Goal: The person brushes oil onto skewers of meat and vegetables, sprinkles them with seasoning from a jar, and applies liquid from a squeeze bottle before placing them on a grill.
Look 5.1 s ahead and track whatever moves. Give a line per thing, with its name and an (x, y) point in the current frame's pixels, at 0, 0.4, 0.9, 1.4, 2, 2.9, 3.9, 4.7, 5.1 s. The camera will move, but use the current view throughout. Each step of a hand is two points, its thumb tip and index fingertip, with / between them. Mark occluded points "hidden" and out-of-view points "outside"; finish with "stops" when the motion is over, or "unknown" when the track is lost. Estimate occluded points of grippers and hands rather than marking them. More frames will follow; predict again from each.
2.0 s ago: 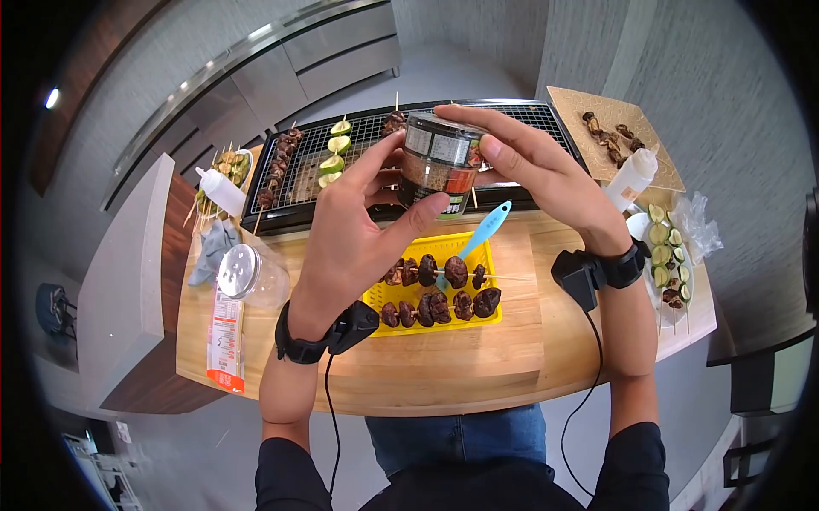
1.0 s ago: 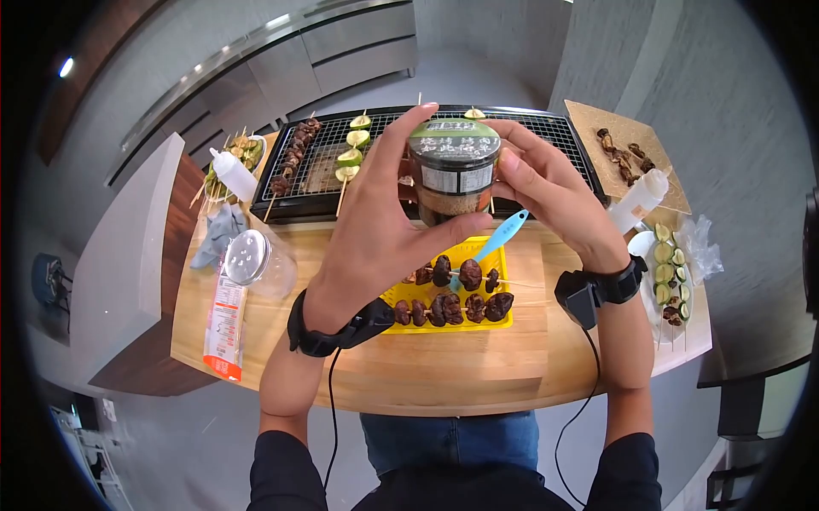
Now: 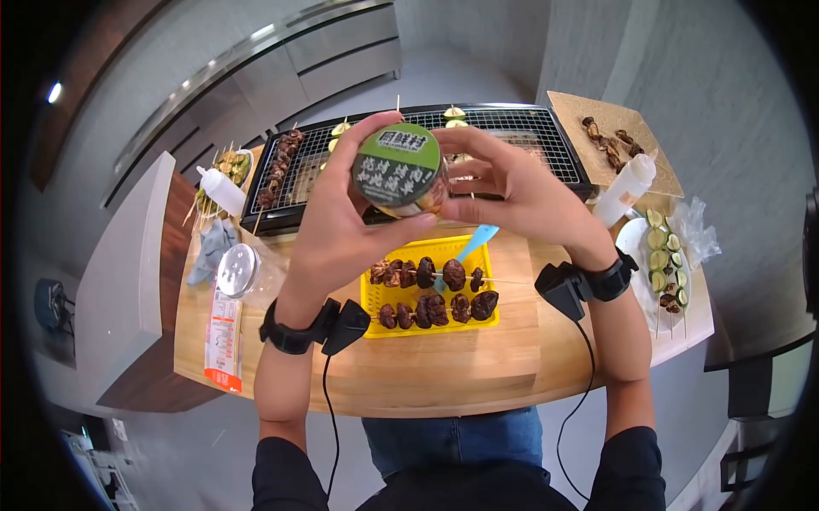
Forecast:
seasoning jar with green lid: (402, 170) (413, 181) (421, 187) (426, 181) (435, 181) (482, 208) (488, 186) (540, 137) (545, 185)
left hand: (435, 219)/(401, 120) (438, 234)/(413, 131) (436, 236)/(426, 134) (433, 232)/(411, 133) (363, 251)/(367, 179) (351, 269)/(355, 251) (350, 263)/(352, 248) (367, 244)/(364, 218) (364, 258)/(365, 227)
right hand: (446, 210)/(430, 140) (439, 232)/(421, 134) (445, 238)/(422, 164) (443, 226)/(428, 145) (457, 220)/(435, 144) (512, 217)/(472, 172) (504, 219)/(481, 156) (534, 173)/(538, 115) (547, 207)/(540, 151)

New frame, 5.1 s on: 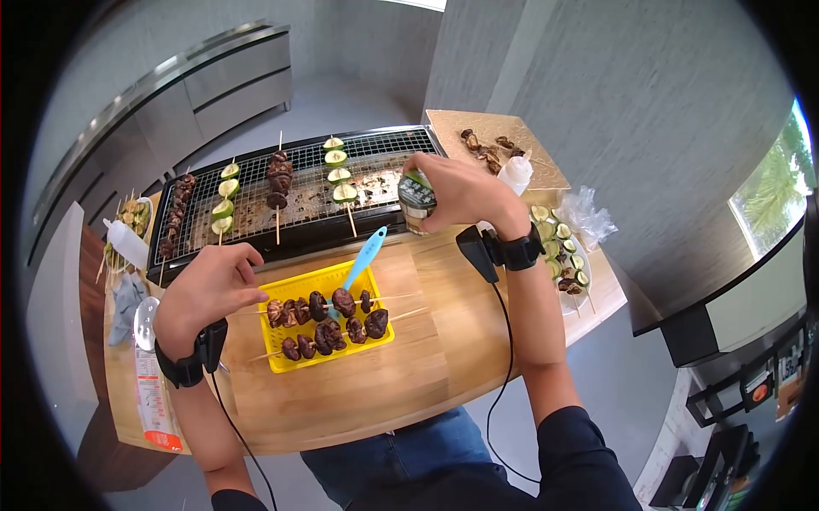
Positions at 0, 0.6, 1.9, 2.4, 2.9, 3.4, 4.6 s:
seasoning jar with green lid: (417, 202) (424, 233) (415, 253) stops
light blue basting brush: (362, 262) (362, 262) (362, 262) (346, 267) (328, 252) (313, 215) (308, 233)
skewer of dark brown mushrooms: (319, 307) (319, 307) (319, 307) (319, 307) (314, 302) (315, 292) (316, 290)
left hand: (259, 296)/(255, 266) (253, 313)/(249, 294) (255, 304)/(251, 289) (240, 300)/(238, 295) (243, 307)/(248, 304) (243, 300)/(251, 310) (246, 302)/(248, 321)
right hand: (423, 222)/(411, 170) (431, 251)/(434, 213) (367, 209)/(381, 206) (364, 230)/(372, 226) (335, 234)/(342, 230) (348, 166)/(345, 173) (343, 184)/(344, 193)

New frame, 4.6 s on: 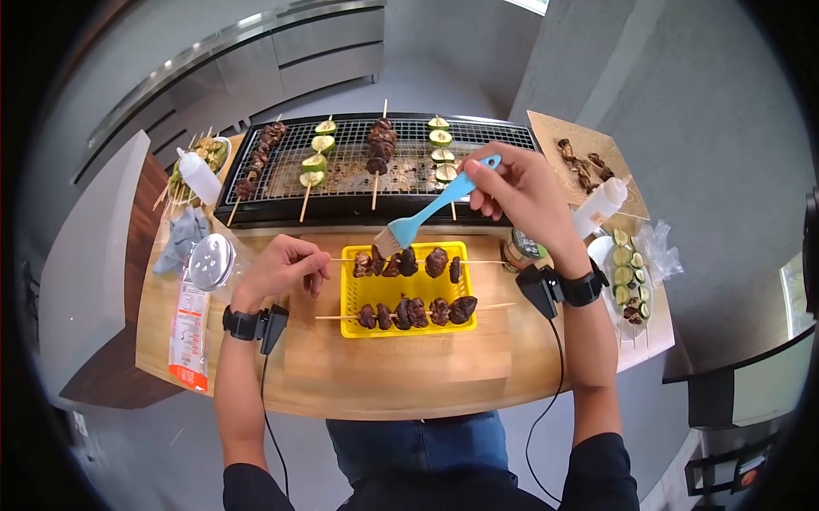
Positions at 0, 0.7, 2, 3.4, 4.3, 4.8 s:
light blue basting brush: (435, 206) (483, 210) (456, 210) (429, 212) stops
right hand: (472, 166)/(468, 174) (508, 149)/(508, 163) (488, 154)/(485, 162) (463, 166)/(462, 171) (468, 168)/(464, 173) (467, 174)/(464, 179)

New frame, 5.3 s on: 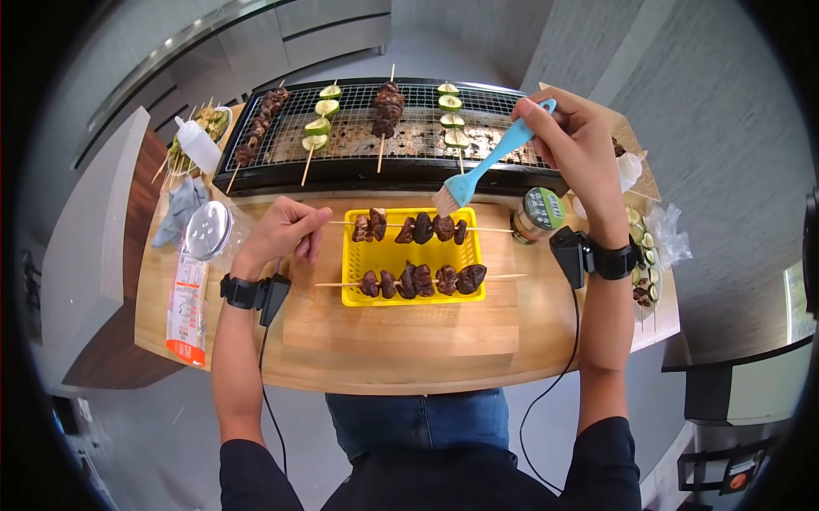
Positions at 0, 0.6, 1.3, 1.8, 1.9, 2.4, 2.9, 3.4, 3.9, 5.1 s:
light blue basting brush: (490, 161) (499, 167) (498, 162) (487, 215) (483, 239) (475, 257) (469, 259) (469, 254) (462, 255) (457, 255)
skewer of dark brown mushrooms: (412, 227) (410, 229) (409, 229) (409, 231) (407, 230) (404, 232) (396, 201) (498, 110) (518, 117) (524, 120)
left hand: (327, 211)/(313, 248) (329, 213)/(313, 248) (327, 212)/(313, 249) (328, 217)/(326, 239) (328, 220)/(327, 241) (337, 234)/(338, 246) (330, 222)/(327, 236) (492, 151)/(489, 170) (540, 149)/(535, 162) (539, 159)/(532, 171)
right hand: (520, 106)/(516, 118) (526, 108)/(524, 122) (527, 107)/(526, 121) (540, 189)/(528, 191) (520, 217)/(511, 213) (514, 244)/(509, 244) (505, 244)/(498, 241) (503, 233)/(499, 239) (499, 236)/(495, 241) (494, 240)/(488, 242)

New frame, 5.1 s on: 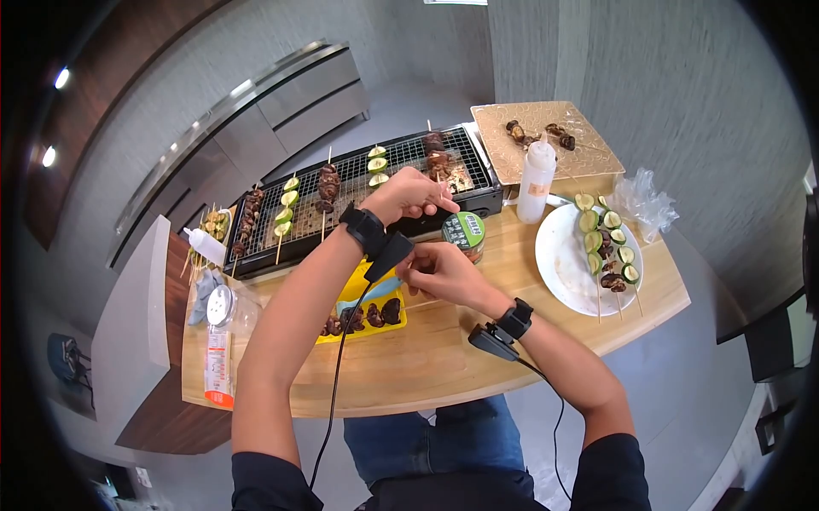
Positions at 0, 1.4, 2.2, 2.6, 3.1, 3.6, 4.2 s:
light blue basting brush: (375, 293) (371, 293) (370, 294) (366, 295) (368, 293) (372, 271) (350, 254)
skewer of dark brown mushrooms: (436, 156) (426, 157) (416, 156) stops
skewer of dark brown mushrooms: (357, 318) (357, 318) (357, 318) (357, 318) (358, 315) (358, 295) (358, 298)
left hand: (446, 187)/(447, 200) (434, 184)/(434, 200) (296, 266)/(293, 286) (293, 328)/(291, 344) (297, 320)/(294, 335) (295, 279)/(292, 297) (297, 288)/(296, 310)
right hand: (404, 273)/(403, 276) (400, 274)/(402, 277) (399, 274)/(399, 276) (398, 270)/(399, 275) (398, 270)/(399, 271) (393, 243)/(394, 240) (344, 236)/(350, 231)

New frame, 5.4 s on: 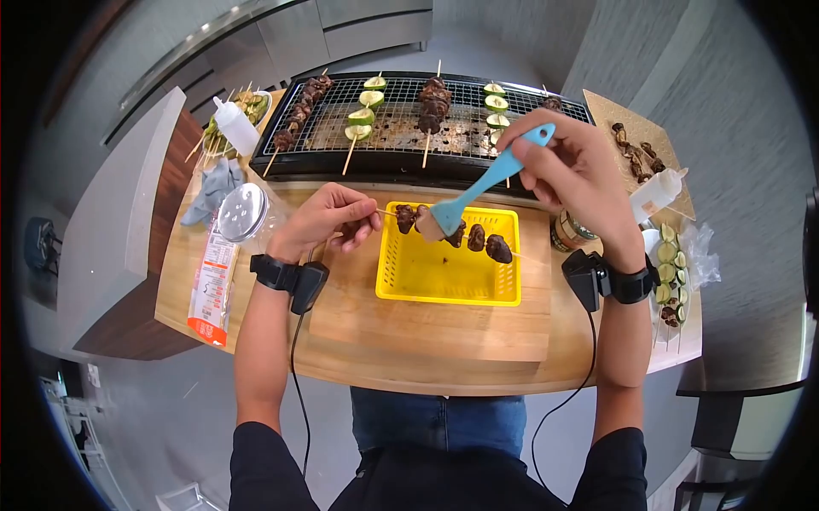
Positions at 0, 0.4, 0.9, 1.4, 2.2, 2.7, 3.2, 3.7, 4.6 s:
light blue basting brush: (481, 187) (461, 173) (485, 168) (487, 167) (495, 183) (492, 186) (506, 185) (513, 186) (541, 188)
right hand: (517, 149)/(503, 145) (501, 160)/(487, 149) (525, 143)/(511, 136) (519, 148)/(509, 140) (528, 151)/(517, 141) (524, 153)/(518, 146) (533, 149)/(526, 142) (538, 145)/(532, 142) (563, 131)/(559, 136)

